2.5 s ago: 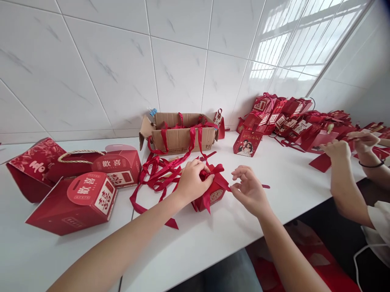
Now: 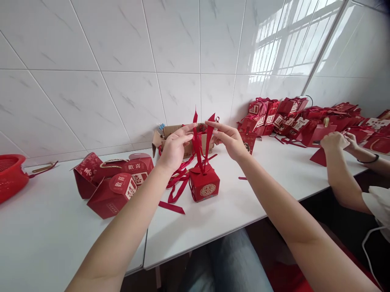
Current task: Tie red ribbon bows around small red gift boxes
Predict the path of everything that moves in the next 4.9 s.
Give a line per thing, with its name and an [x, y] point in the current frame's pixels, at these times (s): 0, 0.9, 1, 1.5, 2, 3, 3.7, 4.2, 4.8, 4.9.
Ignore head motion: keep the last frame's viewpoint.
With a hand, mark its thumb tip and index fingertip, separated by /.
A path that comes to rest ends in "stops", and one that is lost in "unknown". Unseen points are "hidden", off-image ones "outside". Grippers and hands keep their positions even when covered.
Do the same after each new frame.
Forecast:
red satin ribbon: [203, 150] [206, 158] [205, 161] [204, 172] [204, 172] [205, 172] [205, 172] [204, 167] [203, 157] [203, 158]
left hand: [192, 135]/[198, 124] [182, 126]/[187, 115] [181, 131]/[183, 122] [200, 172]/[201, 174] [201, 173]/[203, 175] [204, 172]/[202, 174] [199, 170]/[199, 173] [196, 169]/[195, 169] [196, 157]/[194, 158] [195, 152]/[194, 151]
right hand: [214, 132]/[206, 124] [226, 129]/[219, 122] [231, 133]/[223, 136] [209, 171]/[208, 172] [210, 175]/[213, 173] [208, 172]/[209, 177] [212, 171]/[213, 172] [208, 161]/[213, 160] [215, 141]/[215, 140] [215, 136]/[216, 135]

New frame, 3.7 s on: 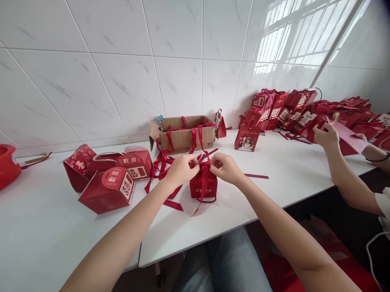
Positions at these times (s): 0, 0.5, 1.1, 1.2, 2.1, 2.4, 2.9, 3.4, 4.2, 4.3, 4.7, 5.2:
small red gift box: [204, 184] [204, 184] [201, 184] [200, 185] [204, 194] [204, 195] [197, 199] [197, 198] [196, 196] stops
red satin ribbon: [205, 168] [203, 162] [203, 152] [202, 154] [204, 143] [204, 142] [200, 144] [200, 148] [197, 146] [197, 146] [196, 147] [197, 143]
left hand: [198, 165]/[198, 168] [194, 165]/[194, 164] [195, 152]/[193, 153] [194, 147]/[193, 146] [195, 98]/[196, 101] [196, 89]/[199, 94] [199, 97]/[190, 102] [184, 97]/[175, 101] [180, 105]/[173, 99] [178, 106]/[170, 98] [189, 111]/[180, 106] [183, 101]/[179, 98]
right hand: [213, 168]/[213, 169] [209, 157]/[213, 156] [217, 135]/[217, 134] [218, 129]/[218, 128] [217, 100]/[219, 108] [215, 104]/[216, 111] [214, 103]/[216, 111] [214, 99]/[229, 107] [213, 94]/[219, 106] [213, 95]/[221, 104] [214, 102]/[225, 101] [215, 97]/[214, 102]

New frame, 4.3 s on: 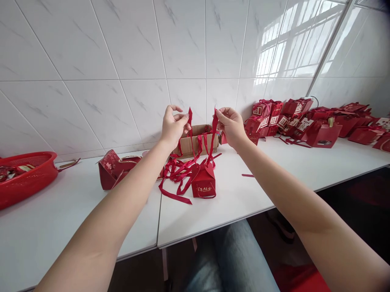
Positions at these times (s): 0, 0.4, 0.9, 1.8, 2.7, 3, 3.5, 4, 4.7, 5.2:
red satin ribbon: [204, 146] [203, 147] [203, 144] [205, 142] [205, 136] [204, 135] [205, 136] [210, 135] stops
left hand: [189, 118]/[184, 112] [198, 121]/[191, 117] [193, 114]/[191, 112] [199, 109]/[195, 108] [209, 115]/[206, 113] [206, 113]/[204, 110] [206, 115]/[199, 108] [203, 116]/[195, 114] [202, 118]/[196, 116] [206, 123]/[200, 119]
right hand: [215, 109]/[221, 115] [216, 114]/[224, 113] [216, 111]/[216, 114] [214, 106]/[215, 109] [207, 115]/[205, 115] [204, 116]/[202, 118] [198, 119]/[203, 124] [200, 119]/[204, 128] [203, 117]/[206, 129] [207, 118]/[205, 124]

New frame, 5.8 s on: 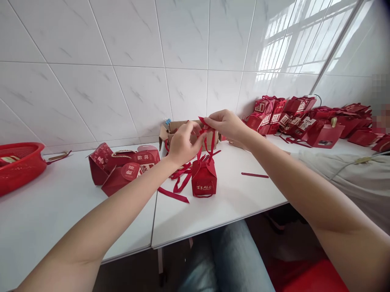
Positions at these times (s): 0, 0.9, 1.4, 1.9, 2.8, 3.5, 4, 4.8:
red satin ribbon: [206, 136] [205, 136] [204, 155] [207, 171] [204, 141] [204, 132] [205, 132] [209, 131]
left hand: [207, 134]/[202, 132] [207, 120]/[207, 123] [193, 130]/[190, 131] [182, 143]/[184, 145] [198, 111]/[197, 113] [204, 110]/[204, 112] [205, 110]/[205, 112] [213, 165]/[211, 152]
right hand: [203, 120]/[216, 130] [209, 135]/[210, 146] [225, 176]/[221, 184] [247, 212]/[239, 218] [213, 112]/[213, 117] [206, 107]/[203, 113] [207, 107]/[204, 112] [209, 105]/[208, 110]

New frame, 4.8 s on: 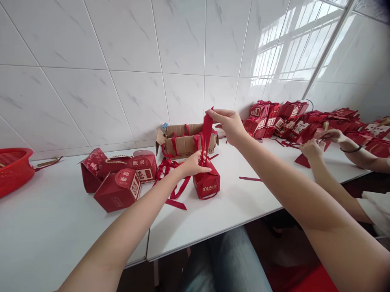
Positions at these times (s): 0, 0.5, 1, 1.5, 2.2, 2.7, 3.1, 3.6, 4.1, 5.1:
red satin ribbon: [207, 136] [212, 138] [211, 140] [197, 153] [204, 168] [202, 167] [203, 168] [201, 156] [202, 148] [203, 168]
left hand: [212, 170]/[210, 157] [214, 173]/[211, 159] [219, 150]/[217, 151] [191, 128]/[194, 139] [183, 145]/[181, 156] [179, 144]/[178, 153] [179, 144]/[177, 154] [193, 122]/[200, 130] [199, 114]/[206, 125] [184, 162]/[184, 161]
right hand: [207, 111]/[206, 116] [214, 109]/[212, 114] [208, 111]/[209, 118] [212, 166]/[209, 161] [224, 168]/[224, 171] [228, 169]/[228, 172] [228, 171]/[229, 173] [220, 143]/[215, 138] [210, 123]/[209, 127] [230, 150]/[229, 143]

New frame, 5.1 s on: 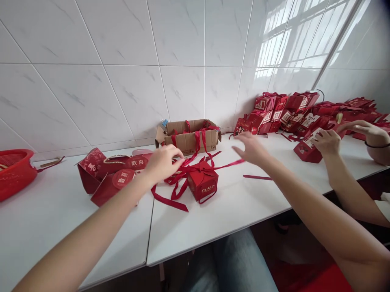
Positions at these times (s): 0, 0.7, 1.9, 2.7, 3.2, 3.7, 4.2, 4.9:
red satin ribbon: [204, 169] [213, 168] [210, 154] [211, 158] [213, 161] [208, 166] stops
left hand: [184, 162]/[183, 161] [205, 173]/[202, 172] [201, 156]/[204, 156] [205, 157]/[210, 159] [202, 156]/[207, 159] [204, 157]/[207, 163] [197, 167]/[198, 167] [202, 164]/[196, 166]
right hand: [233, 148]/[232, 140] [217, 171]/[224, 174] [212, 158]/[220, 158] [211, 157]/[208, 159] [213, 162]/[219, 166] [206, 163]/[203, 166] [207, 167]/[207, 168] [209, 164]/[211, 168]

